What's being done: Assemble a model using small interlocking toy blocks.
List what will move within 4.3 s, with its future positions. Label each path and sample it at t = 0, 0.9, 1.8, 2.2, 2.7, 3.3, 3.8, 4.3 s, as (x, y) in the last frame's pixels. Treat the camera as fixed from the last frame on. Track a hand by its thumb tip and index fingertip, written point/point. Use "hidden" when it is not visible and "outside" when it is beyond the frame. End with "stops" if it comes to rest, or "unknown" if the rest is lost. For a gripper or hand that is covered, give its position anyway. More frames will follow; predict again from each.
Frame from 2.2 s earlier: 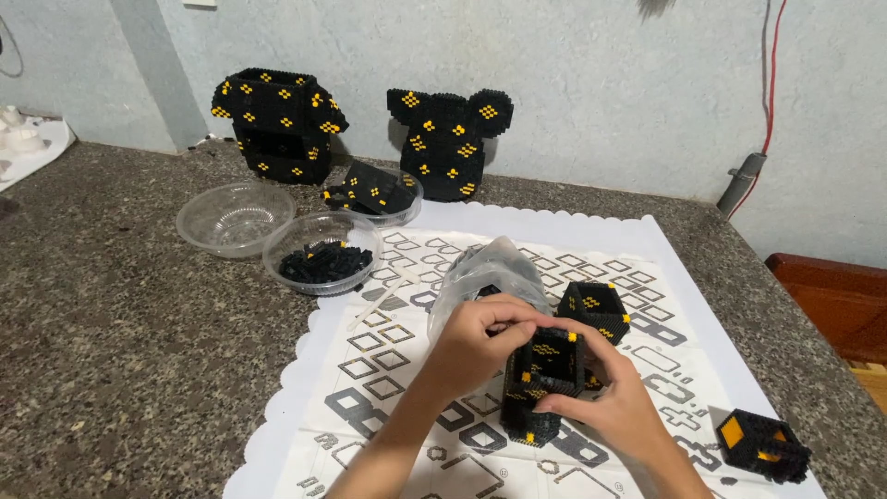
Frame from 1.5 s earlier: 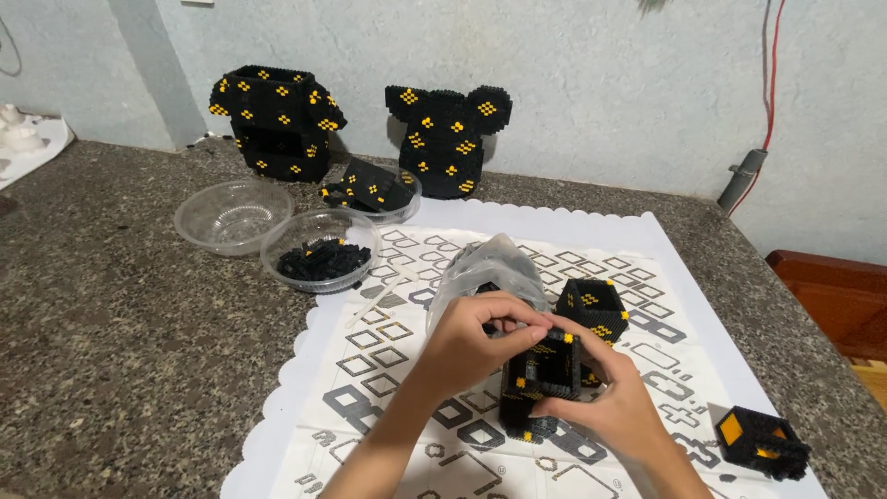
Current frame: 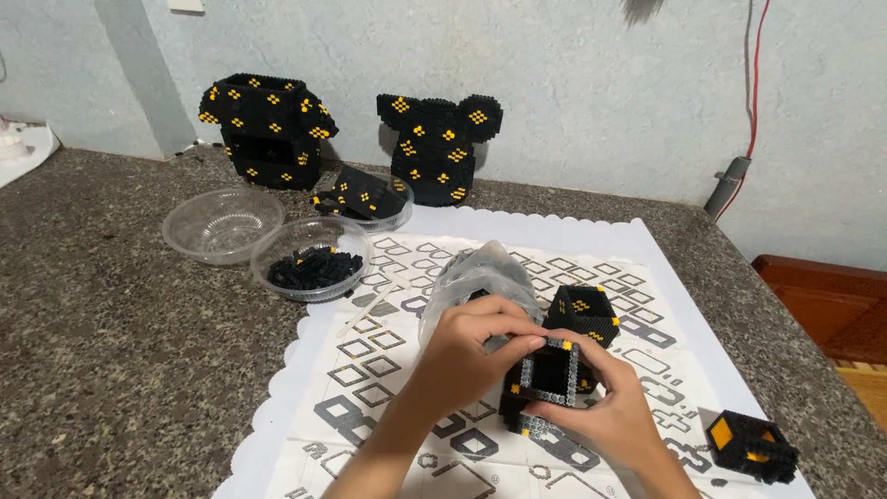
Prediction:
tall black and yellow block model section: (539, 384) (527, 394) (541, 391) (545, 397) stops
small white plastic hammer: hidden (478, 296) (534, 298) (554, 304) (552, 310) (554, 304) (546, 323) (572, 307)
left hand: (539, 340)/(544, 335) (479, 288)/(488, 283) (504, 316)/(535, 292) (530, 326)/(550, 295) (529, 327)/(552, 303) (535, 322)/(557, 299) (538, 335)/(550, 319) (563, 321)/(571, 293)

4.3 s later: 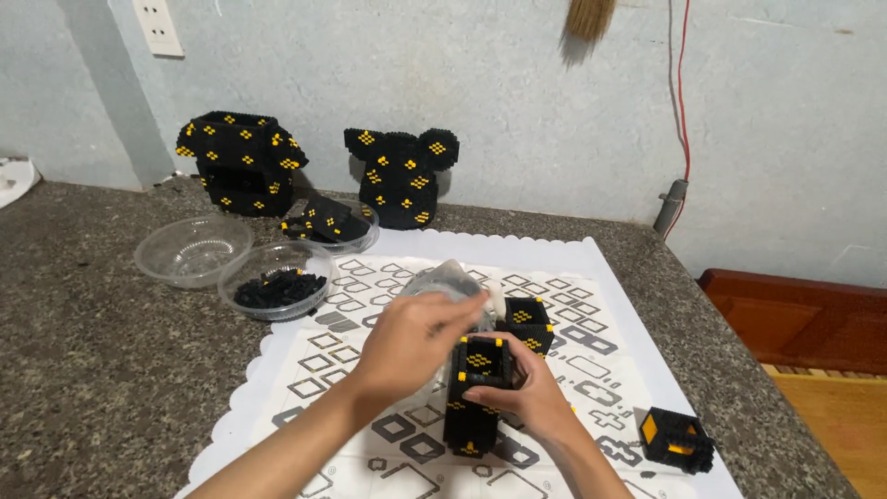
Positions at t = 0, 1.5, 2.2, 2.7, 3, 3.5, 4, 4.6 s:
small white plastic hammer: (489, 304) (481, 321) hidden hidden hidden (384, 320) stops
left hand: (478, 315)/(489, 292) (479, 330)/(489, 322) (370, 341)/(381, 294) (399, 331)/(400, 285) (419, 321)/(443, 305) (431, 354)/(444, 336) (451, 322)/(469, 302) (463, 299)/(465, 307)

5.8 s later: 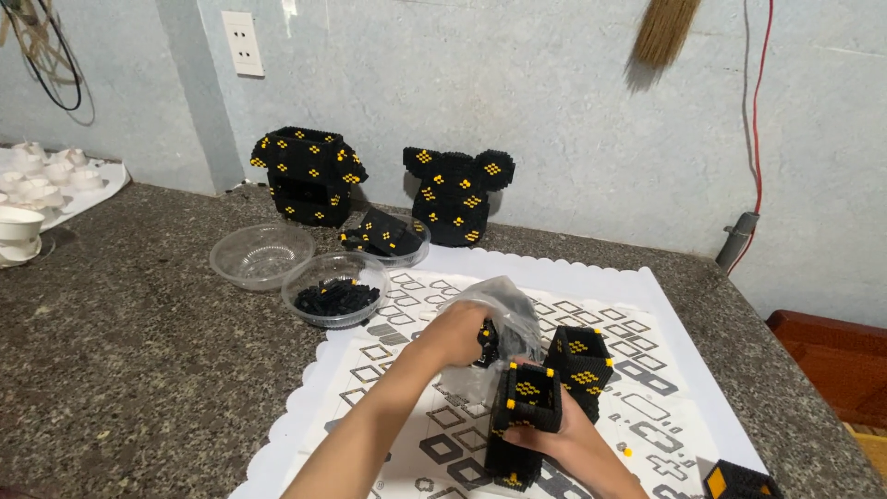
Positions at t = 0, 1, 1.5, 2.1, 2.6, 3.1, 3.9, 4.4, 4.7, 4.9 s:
tall black and yellow block model section: (523, 424) (518, 426) (521, 427) (522, 427) (542, 429) (548, 425) (555, 419) stops
left hand: (462, 343)/(502, 322) (467, 335)/(489, 323) (464, 333)/(494, 328) (473, 350)/(493, 322) (525, 332)/(535, 331) (546, 355)/(551, 353) (551, 359)/(553, 364) stops
right hand: (503, 429)/(512, 363) (499, 433)/(509, 387) (500, 434)/(508, 387) (503, 438)/(509, 394) (517, 445)/(527, 369) (533, 433)/(548, 371) (537, 417)/(554, 364) (539, 417)/(554, 372) stops

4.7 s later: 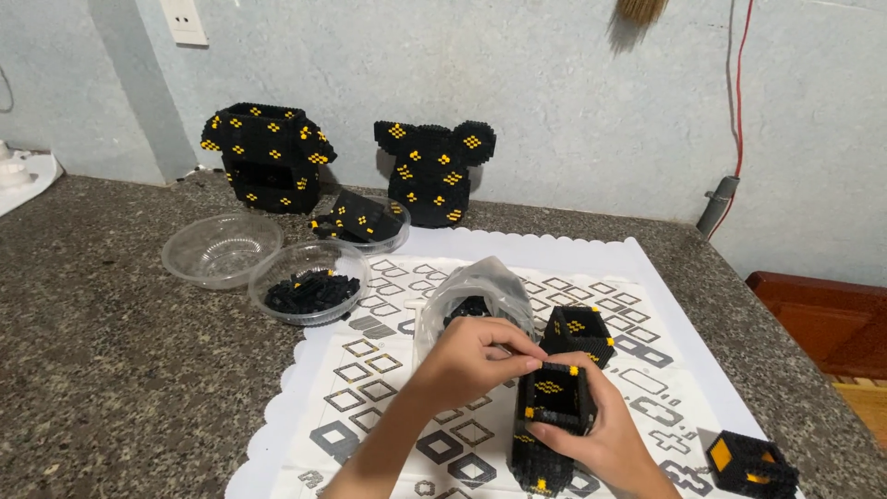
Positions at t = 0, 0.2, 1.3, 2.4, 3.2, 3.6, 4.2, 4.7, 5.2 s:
left hand: (537, 362)/(545, 360) (538, 359)/(544, 359) (538, 359)/(544, 361) (529, 350)/(535, 364) (541, 354)/(549, 354) (542, 351)/(550, 345) (540, 352)/(549, 345) (546, 355)/(548, 345) (419, 277)/(424, 270)

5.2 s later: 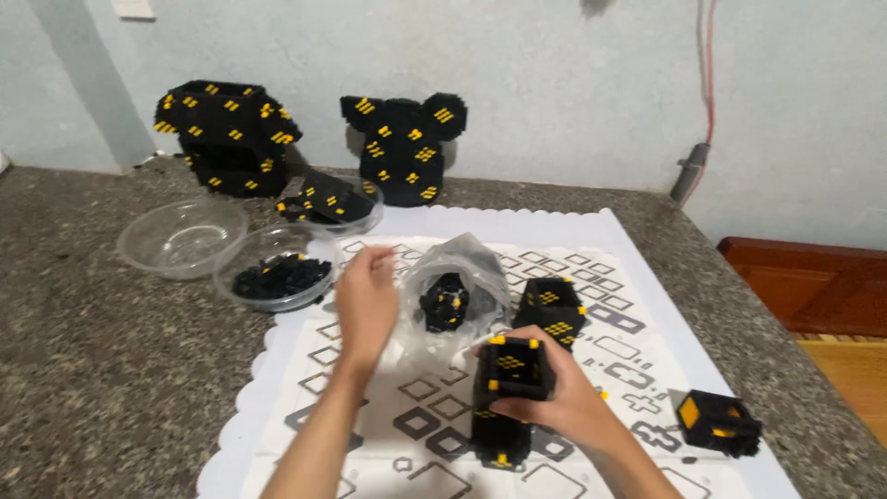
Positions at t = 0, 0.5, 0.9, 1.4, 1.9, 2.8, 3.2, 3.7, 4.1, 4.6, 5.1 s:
small white plastic hammer: hidden (358, 276) (486, 291) (489, 297) (486, 318) (483, 290) (501, 310) (495, 327) (453, 273) (388, 312) (388, 312)
left hand: (388, 262)/(393, 254) (370, 313)/(379, 294) (484, 303)/(495, 299) (494, 306)/(504, 307) (489, 325)/(491, 312) (485, 299)/(499, 298) (502, 319)/(504, 335) (495, 334)/(500, 328) (446, 286)/(466, 286) (453, 324)/(459, 288) (449, 349)/(468, 309)
right hand: (493, 405)/(500, 347) (487, 407)/(497, 348) (487, 403)/(494, 345) (489, 407)/(496, 346) (495, 405)/(499, 348) (499, 405)/(500, 344) (502, 405)/(501, 340) (498, 404)/(501, 340) (493, 404)/(506, 315) (491, 401)/(498, 328) (495, 400)/(501, 330)

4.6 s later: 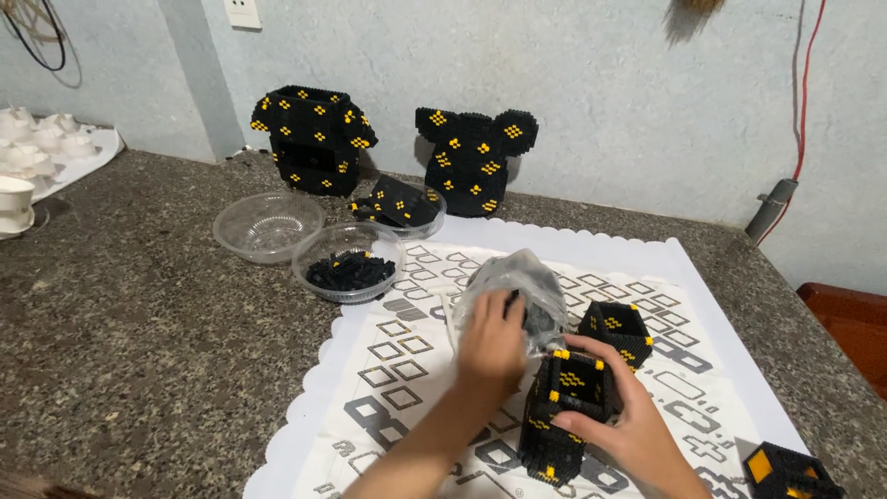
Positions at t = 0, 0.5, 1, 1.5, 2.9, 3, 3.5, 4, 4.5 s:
tall black and yellow block model section: (563, 413) (566, 416) (568, 418) (579, 396) (578, 394) (579, 393) (575, 390) (572, 384) (572, 383)
left hand: (512, 331)/(520, 297) (503, 357)/(525, 319) (492, 350)/(518, 314) (482, 347)/(517, 304) (488, 341)/(514, 318) (488, 338)/(514, 321) (487, 315)/(509, 305) (508, 318)/(524, 305) (498, 331)/(520, 317)
right hand: (550, 411)/(562, 340) (555, 411)/(565, 343) (557, 420)/(570, 361) (558, 422)/(578, 353) (557, 422)/(570, 353) (559, 420)/(573, 351) (553, 416)/(568, 349) (550, 413)/(565, 342) (550, 411)/(563, 342)

